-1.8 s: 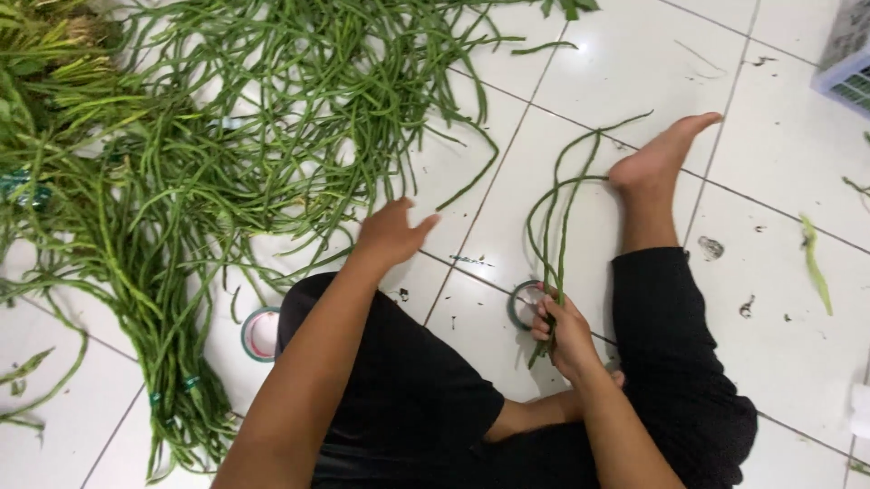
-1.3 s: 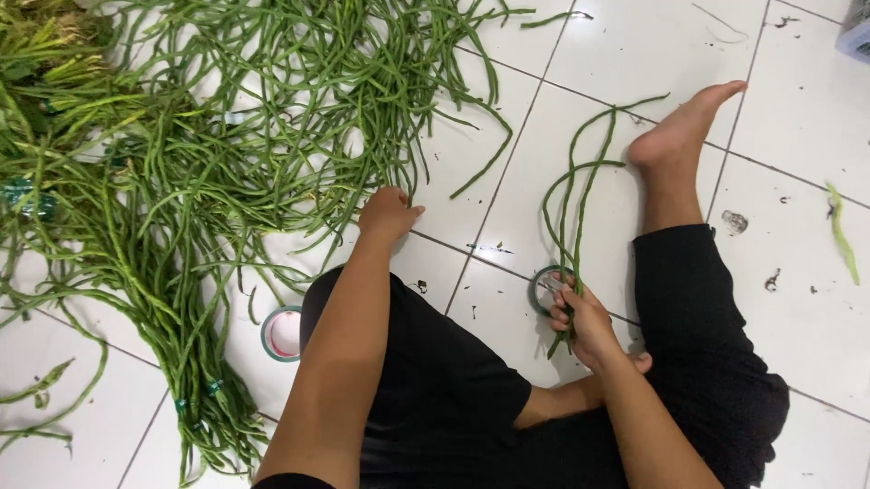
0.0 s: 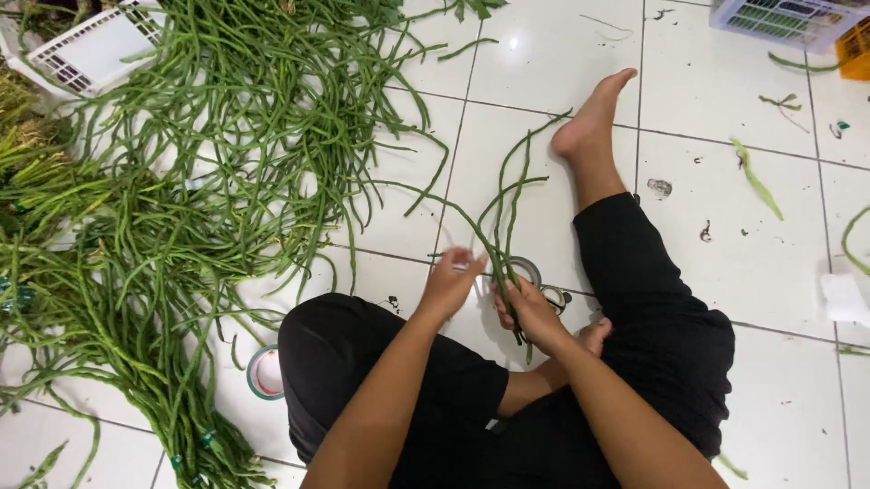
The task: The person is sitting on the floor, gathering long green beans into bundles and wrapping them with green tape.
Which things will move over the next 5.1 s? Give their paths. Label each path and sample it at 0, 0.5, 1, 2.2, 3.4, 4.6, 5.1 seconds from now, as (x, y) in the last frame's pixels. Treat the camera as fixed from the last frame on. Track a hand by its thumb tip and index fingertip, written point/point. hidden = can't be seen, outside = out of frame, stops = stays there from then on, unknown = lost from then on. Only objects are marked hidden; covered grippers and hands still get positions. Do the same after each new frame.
bunch of long green beans: (504, 244) (459, 265) (420, 266) (496, 257) (492, 263) (529, 257) (514, 260)
left hand: (481, 259)/(470, 256) (459, 236)/(463, 252) (369, 211)/(379, 210) (348, 261)/(346, 264) (447, 273)/(437, 256) (385, 279)/(406, 255) (286, 247)/(291, 243)
right hand: (636, 74)/(608, 81) (632, 75)/(604, 82) (632, 75)/(608, 78) (500, 304)/(502, 310) (504, 296)/(501, 306) (543, 281)/(550, 299) (523, 290)/(530, 307)

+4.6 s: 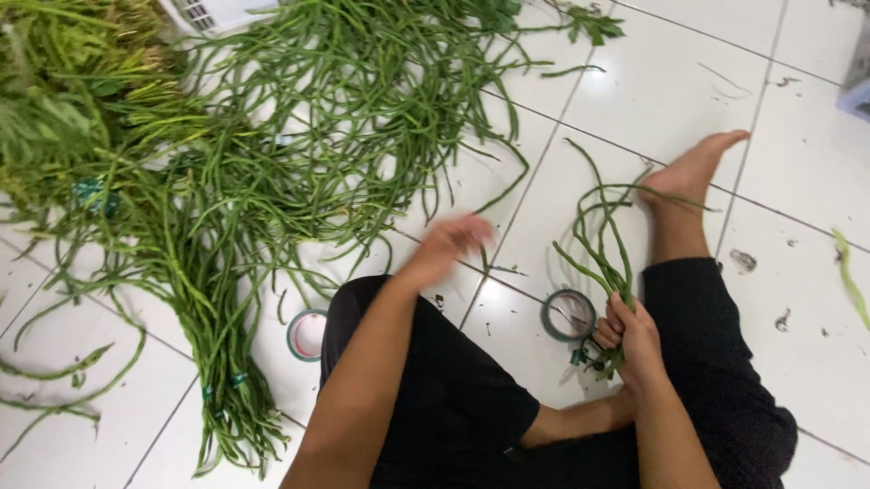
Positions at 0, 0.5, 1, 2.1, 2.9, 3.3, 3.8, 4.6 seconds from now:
bunch of long green beans: (609, 265) (591, 265) (569, 259) (577, 259) (554, 250) (541, 258) (492, 271) (533, 246)
left hand: (467, 247)/(493, 231) (383, 196)/(386, 194) (417, 191)/(391, 166) (568, 295)/(559, 301) (574, 275)/(568, 256) (563, 266)/(558, 278) (487, 206)/(487, 213) (536, 263)/(491, 256)
right hand: (616, 292)/(619, 310) (593, 295)/(597, 313) (567, 296)/(565, 306) (588, 282)/(569, 302) (551, 304)/(538, 300) (534, 325)/(530, 320) (527, 350)/(512, 332) (503, 293)/(503, 291)

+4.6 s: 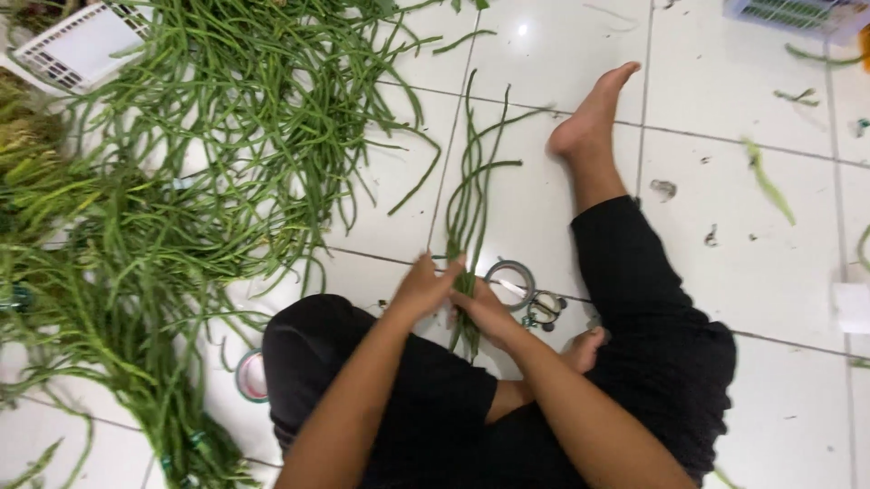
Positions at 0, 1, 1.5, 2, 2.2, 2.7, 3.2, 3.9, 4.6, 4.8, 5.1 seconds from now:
bunch of long green beans: (464, 238) (453, 229) (451, 223) (464, 226) (468, 222) (475, 222) (475, 225) (484, 229) (472, 223) stops
roll of green tape: (508, 284) (508, 284) (487, 277) (483, 281) (484, 281) (487, 277) (489, 279) (491, 283) stops
left hand: (466, 256)/(428, 258) (459, 263)/(459, 273) (479, 257)/(467, 259) (478, 270)/(472, 267) (476, 266)/(475, 266) (480, 264)/(473, 267) (483, 267)/(476, 272) (484, 278)/(471, 257) (466, 259)/(465, 270) (474, 258)/(476, 269) (456, 248)/(465, 260)
right hand: (447, 293)/(449, 290) (526, 280)/(531, 271) (487, 293)/(493, 273) (481, 294)/(485, 276) (488, 278)/(490, 259) (484, 279)/(480, 264) (483, 280)/(480, 269) (487, 283)/(484, 273) (503, 271)/(495, 270) stops

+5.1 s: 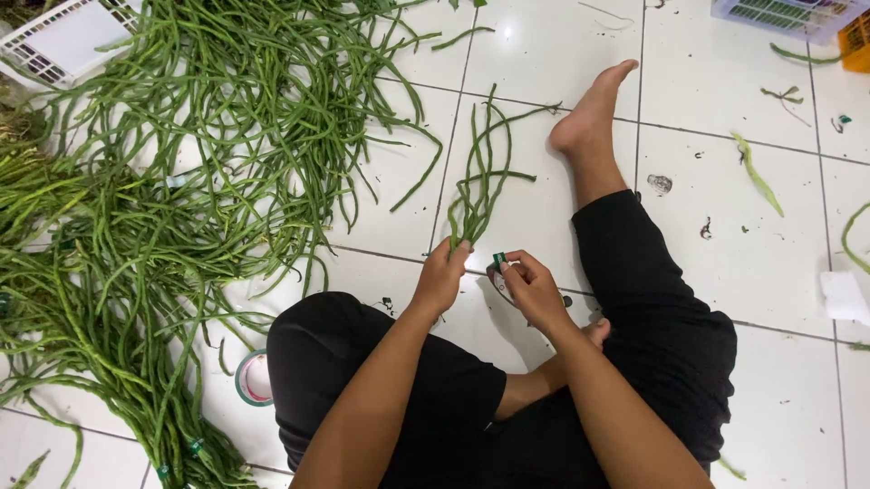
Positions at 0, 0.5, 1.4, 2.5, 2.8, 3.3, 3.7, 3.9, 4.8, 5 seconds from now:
bunch of long green beans: (474, 215) (477, 209) (499, 213) stops
left hand: (463, 242)/(471, 255) (467, 234)/(465, 222) (482, 262)/(491, 235) (473, 268)/(478, 250) (489, 265)/(487, 256) (475, 258)/(481, 243) (484, 267)/(486, 250) (484, 259)/(485, 250) (474, 262)/(486, 249) (481, 259)/(483, 243)

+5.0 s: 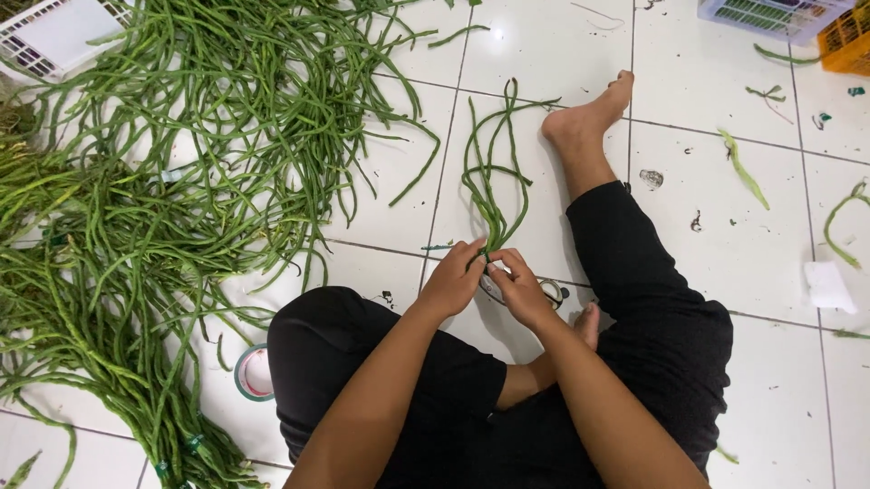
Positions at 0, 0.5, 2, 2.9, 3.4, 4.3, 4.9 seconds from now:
roll of green tape: (499, 283) (499, 281) (492, 289) (497, 286) (487, 274) (471, 250) (478, 240)
left hand: (480, 258)/(482, 242) (479, 255)/(481, 257) (481, 257)/(481, 260) (479, 254)/(483, 263) (474, 250)/(480, 248) (490, 254)/(484, 256) (487, 278)/(484, 261)
right hand: (493, 268)/(484, 265) (489, 269)/(480, 266) (488, 270)/(485, 261) (488, 268)/(486, 260) (490, 272)/(486, 263) (494, 267)/(489, 256) (501, 259)/(502, 235)

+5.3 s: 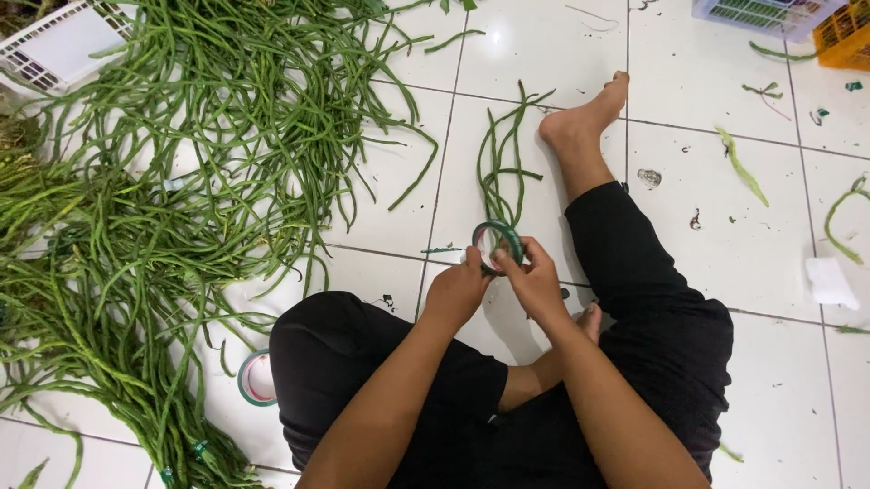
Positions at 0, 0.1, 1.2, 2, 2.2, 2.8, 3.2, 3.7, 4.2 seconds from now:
roll of green tape: (496, 247) (503, 244) (506, 270) (512, 269) (510, 270) (505, 275) (502, 278) (495, 273) (488, 277)
left hand: (485, 274)/(472, 261) (480, 269)/(468, 258) (476, 249)/(480, 252) (477, 259)/(477, 254) (473, 256)/(476, 254) (472, 258)/(471, 262) (470, 255)/(478, 258) (476, 260)/(483, 255) (474, 252)/(472, 259)
right hand: (499, 252)/(501, 241) (509, 248)/(509, 239) (504, 281)/(506, 274) (510, 261)/(503, 260) (510, 262)/(501, 260) (503, 268)/(495, 267) (498, 272)/(491, 272) (508, 271)/(486, 269) (494, 280)/(478, 272)

